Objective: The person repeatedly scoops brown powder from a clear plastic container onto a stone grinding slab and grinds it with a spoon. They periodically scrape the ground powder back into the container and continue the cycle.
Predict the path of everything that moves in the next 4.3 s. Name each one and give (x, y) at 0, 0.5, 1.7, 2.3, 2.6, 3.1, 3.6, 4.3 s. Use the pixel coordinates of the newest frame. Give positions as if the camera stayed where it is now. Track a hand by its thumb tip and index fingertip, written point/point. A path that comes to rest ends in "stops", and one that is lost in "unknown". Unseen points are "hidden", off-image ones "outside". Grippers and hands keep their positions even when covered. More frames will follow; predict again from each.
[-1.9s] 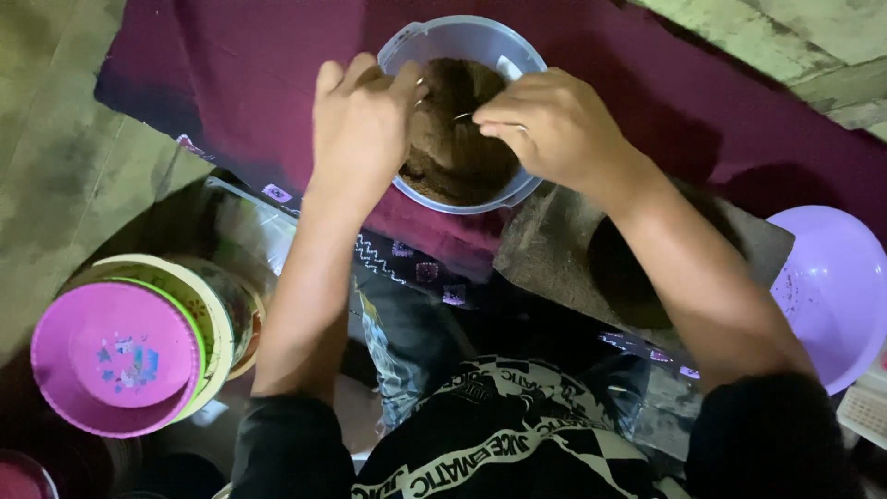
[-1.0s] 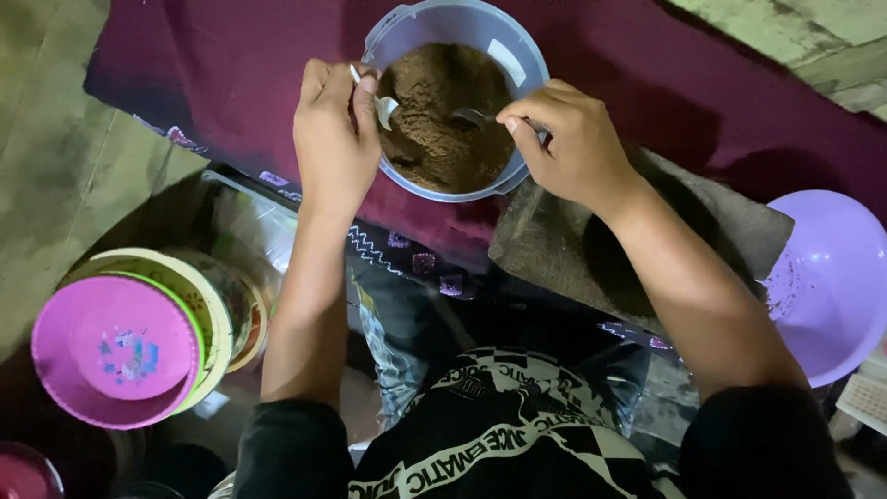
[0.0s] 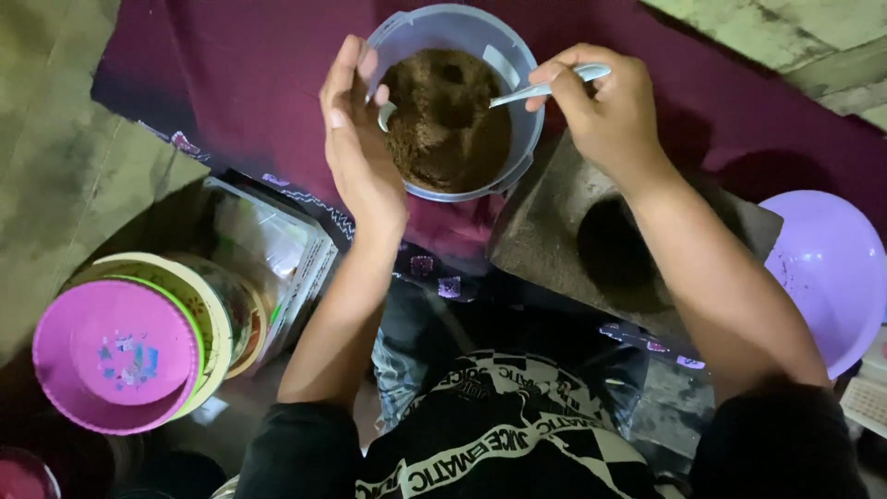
metal spoon: (520, 94) (518, 77) (785, 269) (773, 281) (717, 271) (714, 262) (674, 266) (714, 266)
left hand: (333, 120)/(350, 51) (373, 83)/(427, 33) (633, 182)/(706, 172) (622, 172)/(659, 146) (621, 186)/(638, 152) stops
right hand: (546, 69)/(526, 83) (548, 42)/(525, 61) (840, 262)/(805, 262) (815, 289)/(792, 280) (718, 291)/(713, 282) (712, 288)/(709, 272) (678, 285)/(667, 279) (715, 297)/(698, 285)

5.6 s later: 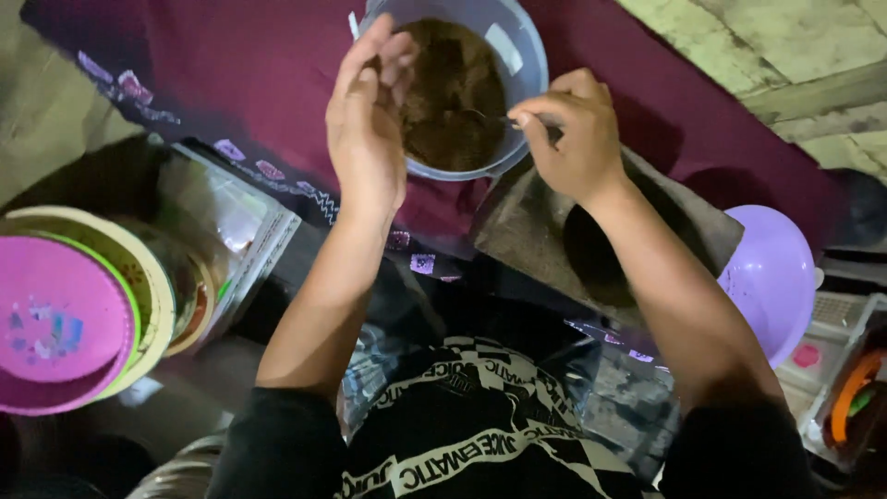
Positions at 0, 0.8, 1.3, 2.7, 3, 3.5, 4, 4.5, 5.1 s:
metal spoon: (499, 119) (538, 69) (532, 58) (693, 257) (705, 257) (704, 261) (710, 224) (520, 85) (458, 109)
left hand: (365, 78)/(382, 28) (355, 63)/(382, 10) (383, 52)/(448, 8) (628, 197)/(647, 168) (631, 201)/(651, 172) (638, 204)/(658, 176) (583, 135)/(626, 125) (347, 42)/(388, 4) (345, 44)/(384, 24)
right hand: (524, 111)/(515, 114) (578, 43)/(550, 58) (575, 25)/(548, 40) (698, 276)/(695, 264) (716, 282)/(708, 268) (715, 283)/(705, 269) (766, 229)/(746, 226) (563, 80)/(544, 78) (478, 91)/(462, 99)

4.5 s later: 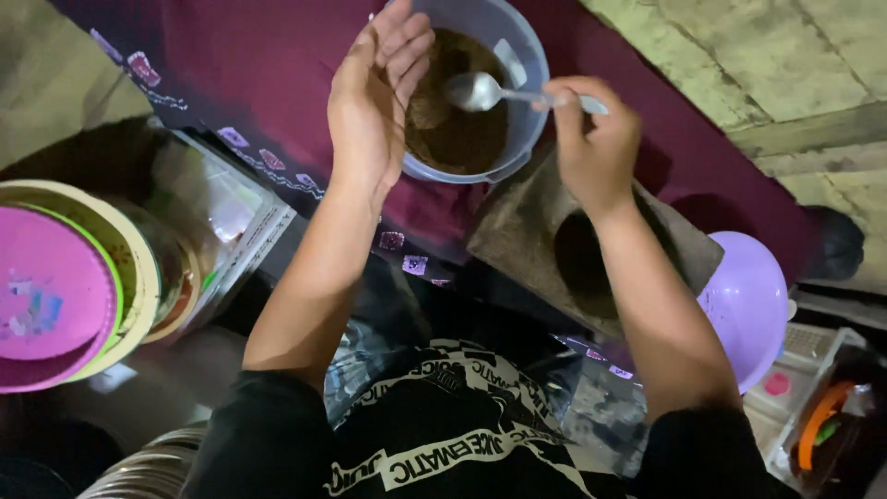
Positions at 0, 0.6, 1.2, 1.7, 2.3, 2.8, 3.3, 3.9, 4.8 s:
metal spoon: (524, 96) (463, 114) (513, 94) (572, 83) (745, 224) (691, 294) (661, 279) (680, 293) (553, 94)
left hand: (365, 39)/(406, 7) (362, 41)/(402, 26) (365, 43)/(398, 10) (399, 51)/(458, 20) (614, 142)/(676, 150) (668, 232)/(664, 224) (667, 232)/(661, 220) (677, 248)/(671, 217) (410, 32)/(450, 9)
right hand: (565, 94)/(548, 91) (484, 98)/(468, 105) (548, 79)/(522, 88) (616, 66)/(589, 68) (794, 221)/(770, 217) (706, 311)/(691, 296) (672, 295)/(663, 287) (697, 317)/(683, 305) (585, 89)/(569, 93)

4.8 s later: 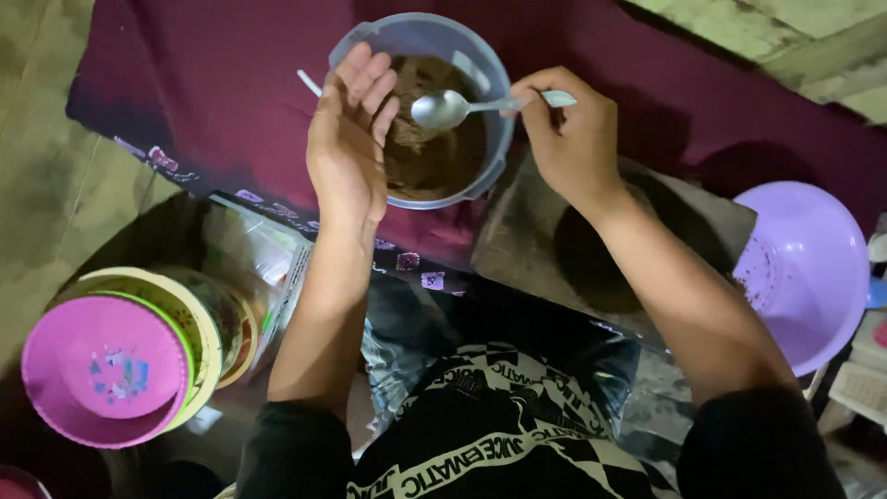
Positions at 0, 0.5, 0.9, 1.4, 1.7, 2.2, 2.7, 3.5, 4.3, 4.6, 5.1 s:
metal spoon: (492, 105) (446, 139) (438, 144) (482, 92) (473, 92) (591, 124) (745, 262) (671, 285) (701, 268) (735, 259) (654, 172)
left hand: (330, 89)/(367, 53) (322, 88)/(352, 49) (317, 89)/(351, 50) (314, 85)/(341, 41) (336, 88)/(389, 48) (432, 88)/(513, 60) (626, 194)/(657, 175) (616, 207)/(634, 184) (621, 207)/(640, 184) (606, 189)/(634, 172) (437, 139)/(487, 109)
right hand: (525, 93)/(509, 100) (468, 132)/(460, 130) (461, 128)/(449, 132) (514, 70)/(494, 77) (508, 62)/(486, 75) (639, 102)/(611, 107) (783, 269)/(763, 260) (690, 304)/(671, 293) (729, 282)/(713, 271) (791, 267)/(759, 258) (716, 163)/(694, 164)

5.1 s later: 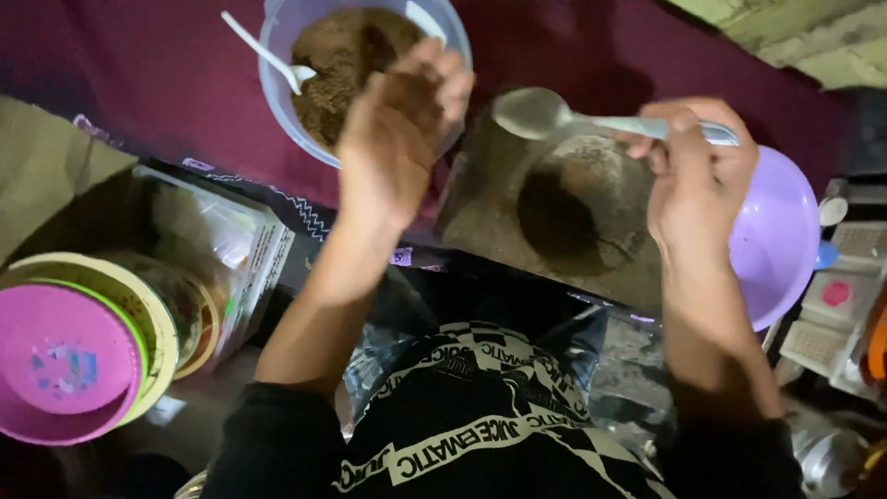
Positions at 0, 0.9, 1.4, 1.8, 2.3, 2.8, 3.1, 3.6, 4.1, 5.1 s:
metal spoon: (614, 123) (462, 56) (372, 16) (386, 55) (410, 59) (399, 105) (403, 103) (452, 49) (697, 161) (653, 205)
left hand: (378, 82)/(435, 51) (213, 48)/(240, 8) (243, 47)/(249, 7) (245, 50)/(250, 6) (251, 47)/(259, 5) (252, 46)/(264, 7) (257, 48)/(263, 8) (256, 40)/outside (535, 90)/(617, 82) (600, 138)/(618, 117)

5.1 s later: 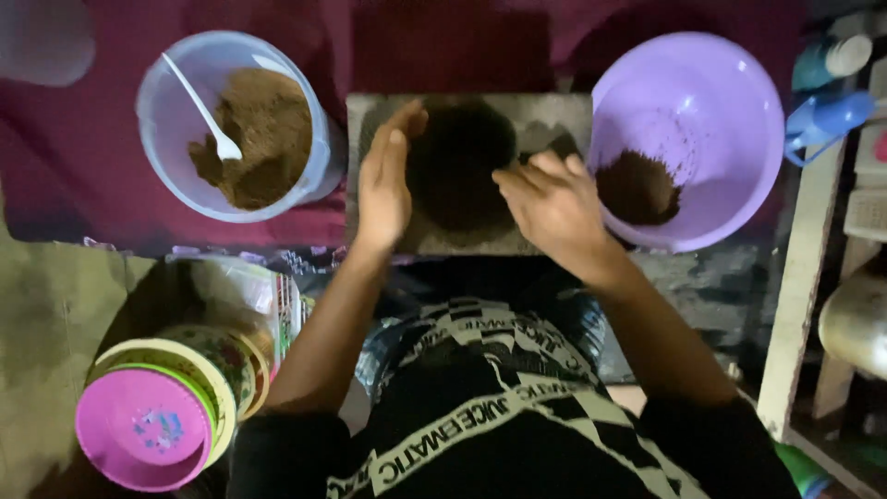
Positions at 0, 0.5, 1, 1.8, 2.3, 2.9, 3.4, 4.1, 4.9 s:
metal spoon: (499, 169) (502, 180) (505, 192) (473, 209) (498, 198) (438, 131) (242, 114) (225, 142) (242, 111)
left hand: (398, 138)/(418, 109) (398, 141)/(417, 115) (391, 153)/(415, 125) (388, 150)/(409, 122) (393, 151)/(412, 122) (220, 177)/(237, 125) (89, 168)/(91, 134) (71, 169)/(93, 146) (169, 149)/(215, 87)
right hand: (507, 182)/(501, 185) (487, 204)/(477, 203) (518, 194)/(502, 190) (497, 218)/(473, 215) (513, 217)/(502, 213) (469, 114)/(455, 120) (251, 107)/(247, 107) (225, 114)/(225, 128) (239, 76)/(240, 92)

